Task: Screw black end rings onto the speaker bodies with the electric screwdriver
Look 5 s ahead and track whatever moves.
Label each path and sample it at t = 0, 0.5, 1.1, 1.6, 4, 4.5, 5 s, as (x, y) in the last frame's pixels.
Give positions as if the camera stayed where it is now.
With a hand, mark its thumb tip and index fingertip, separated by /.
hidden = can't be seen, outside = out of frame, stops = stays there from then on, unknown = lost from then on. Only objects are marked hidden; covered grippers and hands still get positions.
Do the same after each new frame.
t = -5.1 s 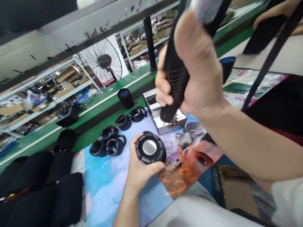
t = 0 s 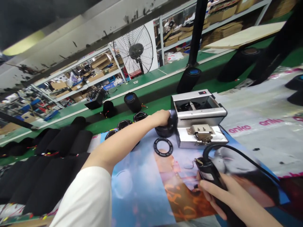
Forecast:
black electric screwdriver: (217, 188) (216, 186) (218, 190) (170, 168) hidden hidden (168, 174)
black speaker with blue end: (133, 102) (133, 102) (133, 102) (133, 102) (159, 174) (156, 172) (160, 172)
black end ring: (163, 147) (163, 147) (163, 147) (163, 147) (150, 178) (147, 176) (152, 176)
stack of black rings: (141, 118) (141, 121) (148, 135) stops
left hand: (170, 125)/(169, 122) (144, 114)/(144, 110) (152, 133)/(152, 128) (130, 102)/(120, 92) (161, 212)/(139, 158) (160, 214)/(139, 159) (161, 211)/(139, 159)
right hand: (194, 179)/(203, 189) (195, 178)/(204, 190) (196, 178)/(202, 188) (172, 175)/(161, 158) unknown

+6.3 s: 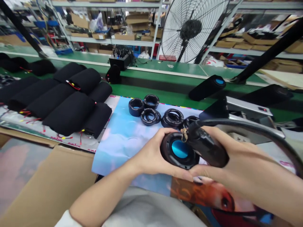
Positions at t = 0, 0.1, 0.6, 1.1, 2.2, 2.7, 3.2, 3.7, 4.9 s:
black electric screwdriver: (208, 146) (208, 146) (205, 157) hidden outside hidden hidden hidden (271, 183)
black speaker with blue end: (179, 151) (179, 150) (177, 150) (179, 149) (235, 153) (232, 154) (231, 154) (234, 154) (228, 165)
black end ring: (180, 150) (180, 150) (178, 149) (180, 148) (235, 153) (233, 153) (232, 154) (235, 154) (229, 164)
left hand: (199, 190)/(178, 133) (199, 190)/(177, 132) (199, 179)/(178, 132) (197, 171)/(179, 133) (261, 184)/(233, 138) (260, 180)/(230, 138) (263, 186)/(229, 137) (267, 191)/(225, 136) (246, 195)/(238, 143)
right hand: (192, 161)/(187, 135) (193, 161)/(187, 136) (190, 161)/(187, 143) unknown

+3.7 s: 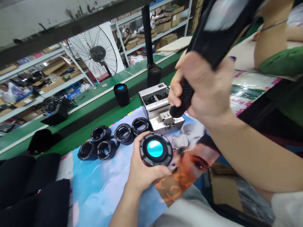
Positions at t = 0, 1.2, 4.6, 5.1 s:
black electric screwdriver: (206, 54) (186, 150) hidden hidden
black speaker with blue end: (156, 150) (162, 159) (158, 152) (156, 153)
black end ring: (156, 149) (162, 158) (157, 151) (156, 152)
left hand: (176, 173)/(150, 134) (185, 172)/(152, 139) (182, 186)/(150, 133) (182, 187)/(150, 135)
right hand: (177, 51)/(183, 67) (172, 175)/(164, 139) unknown

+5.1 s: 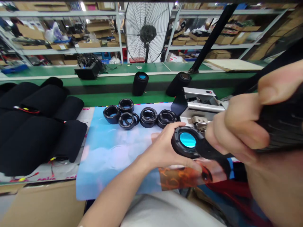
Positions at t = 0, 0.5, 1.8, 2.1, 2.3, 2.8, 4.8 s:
black electric screwdriver: hidden outside hidden outside outside (287, 83) hidden
black speaker with blue end: (187, 141) (185, 150) (177, 148) (178, 145) (177, 147) (177, 146) (101, 74)
black end ring: (187, 141) (188, 147) (187, 144) (186, 142) (186, 144) (187, 143) hidden
left hand: (206, 176)/(186, 125) (204, 178)/(184, 129) (202, 168)/(179, 122) (200, 165)/(180, 124) (200, 167)/(181, 126) (201, 164)/(184, 126) (118, 72)/(102, 60)

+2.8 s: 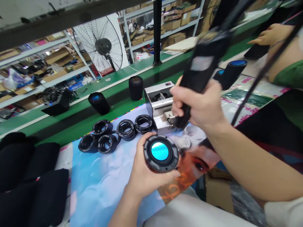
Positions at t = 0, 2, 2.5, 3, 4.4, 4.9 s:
black electric screwdriver: (198, 76) hidden hidden (160, 117) (146, 152) (150, 150)
black speaker with blue end: (160, 153) (57, 115) (71, 120) stops
black speaker with blue end: (99, 103) (99, 103) (99, 103) (53, 95) (146, 159) (150, 154)
left hand: (179, 170)/(153, 134) (67, 110)/(46, 105) (77, 94)/(73, 93) (63, 96)/(4, 72) (156, 189)/(135, 146) (157, 192)/(130, 142)

